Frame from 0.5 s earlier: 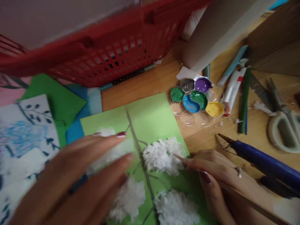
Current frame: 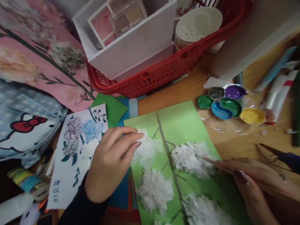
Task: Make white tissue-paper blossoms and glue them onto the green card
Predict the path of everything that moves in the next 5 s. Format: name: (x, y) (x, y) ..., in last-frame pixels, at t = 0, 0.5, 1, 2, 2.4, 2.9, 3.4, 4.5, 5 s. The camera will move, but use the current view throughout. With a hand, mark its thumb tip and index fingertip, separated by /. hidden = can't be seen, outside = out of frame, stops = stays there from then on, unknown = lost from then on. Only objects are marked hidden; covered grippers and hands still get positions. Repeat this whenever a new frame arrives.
pointed wooden stick: (280, 198) (285, 197) outside outside outside outside outside outside outside
white tissue square: hidden hidden (209, 167) (196, 169) hidden hidden hidden hidden hidden

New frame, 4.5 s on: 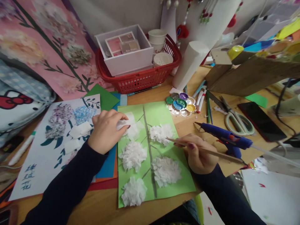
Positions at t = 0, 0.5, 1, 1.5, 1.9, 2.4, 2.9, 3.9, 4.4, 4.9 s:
pointed wooden stick: (206, 151) (198, 150) (187, 144) (191, 147) (193, 146) (194, 146) (195, 145) (195, 150) (190, 147) (180, 140)
white tissue square: hidden hidden hidden hidden hidden (110, 129) (141, 147) (163, 133) (163, 135) hidden
right hand: (186, 143)/(177, 140) (181, 144)/(173, 140) (175, 140)/(167, 136) (176, 141)/(168, 139) (177, 141)/(169, 140) (177, 141)/(168, 139) (178, 140)/(170, 137) (176, 140)/(169, 139) (172, 140)/(166, 137) (165, 137)/(161, 139)

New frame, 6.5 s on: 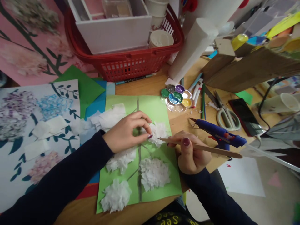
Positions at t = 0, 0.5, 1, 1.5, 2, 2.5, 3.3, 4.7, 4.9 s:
pointed wooden stick: (189, 145) (194, 147) (186, 143) (186, 141) (185, 143) (197, 151) (178, 147) (207, 148) (213, 150)
left hand: (149, 134)/(149, 135) (148, 130)/(146, 131) (153, 136)/(150, 138) (150, 138)/(149, 140) (154, 135)/(153, 136) (154, 134)/(154, 135) (138, 139)/(153, 125) (153, 142)/(154, 137) (153, 138)/(151, 140)

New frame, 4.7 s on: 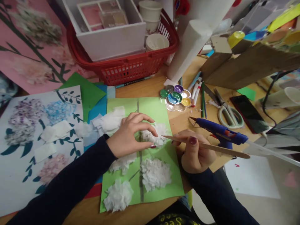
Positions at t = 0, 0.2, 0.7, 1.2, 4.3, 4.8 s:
pointed wooden stick: (205, 146) (211, 147) (215, 149) (181, 148) hidden (250, 211)
pile of white tissue squares: (109, 121) (109, 121) (109, 121) (109, 121) (79, 145) (78, 148)
left hand: (153, 142)/(155, 137) (153, 138)/(151, 140) (153, 136)/(151, 139) (147, 139)/(151, 128) (68, 159)/(80, 151) (139, 116)/(132, 99)
right hand: (190, 140)/(174, 137) (194, 139)/(178, 137) (194, 140)/(179, 138) (165, 144)/(158, 140) unknown

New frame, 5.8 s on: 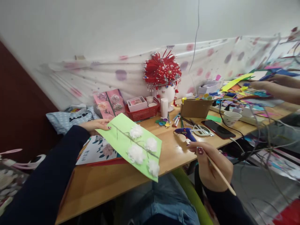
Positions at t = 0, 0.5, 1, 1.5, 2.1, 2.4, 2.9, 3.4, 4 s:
pointed wooden stick: (213, 164) (212, 165) (206, 157) (177, 155) (178, 153) (176, 153) (166, 139) stops
green card with white blossoms: (134, 144) (140, 169) (155, 153) (155, 156) (151, 150) (148, 143) stops
left hand: (113, 130)/(116, 127) (145, 197)/(151, 199) (182, 193)/(186, 192) (147, 181)/(156, 169) (153, 170)/(158, 161) (148, 161)/(154, 154) (145, 161)/(150, 152) (140, 152)/(141, 147) (111, 138)/(111, 134)
right hand: (197, 152)/(191, 147) (196, 152)/(191, 147) (193, 147)/(188, 143) (172, 150)/(169, 150) (172, 151)/(170, 149) (169, 151)/(168, 149) (168, 139)/(163, 137) (164, 133)/(162, 136) (124, 131)/(126, 131)

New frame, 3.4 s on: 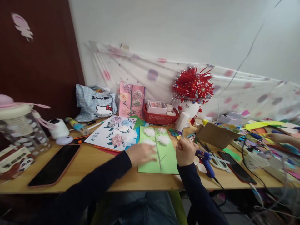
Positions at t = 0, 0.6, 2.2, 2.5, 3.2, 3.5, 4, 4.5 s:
small white tissue sheets: (124, 129) (122, 126) (117, 117) (119, 126) (135, 125) (134, 125) (136, 130) (137, 131)
left hand: (152, 156)/(153, 150) (123, 129)/(124, 125) (120, 120)/(120, 121) (121, 127)/(119, 127) (136, 129)/(133, 123) (134, 129)/(132, 122) (135, 131)/(136, 128) (135, 131)/(137, 131)
right hand: (181, 147)/(179, 149) (141, 127)/(143, 128) unknown

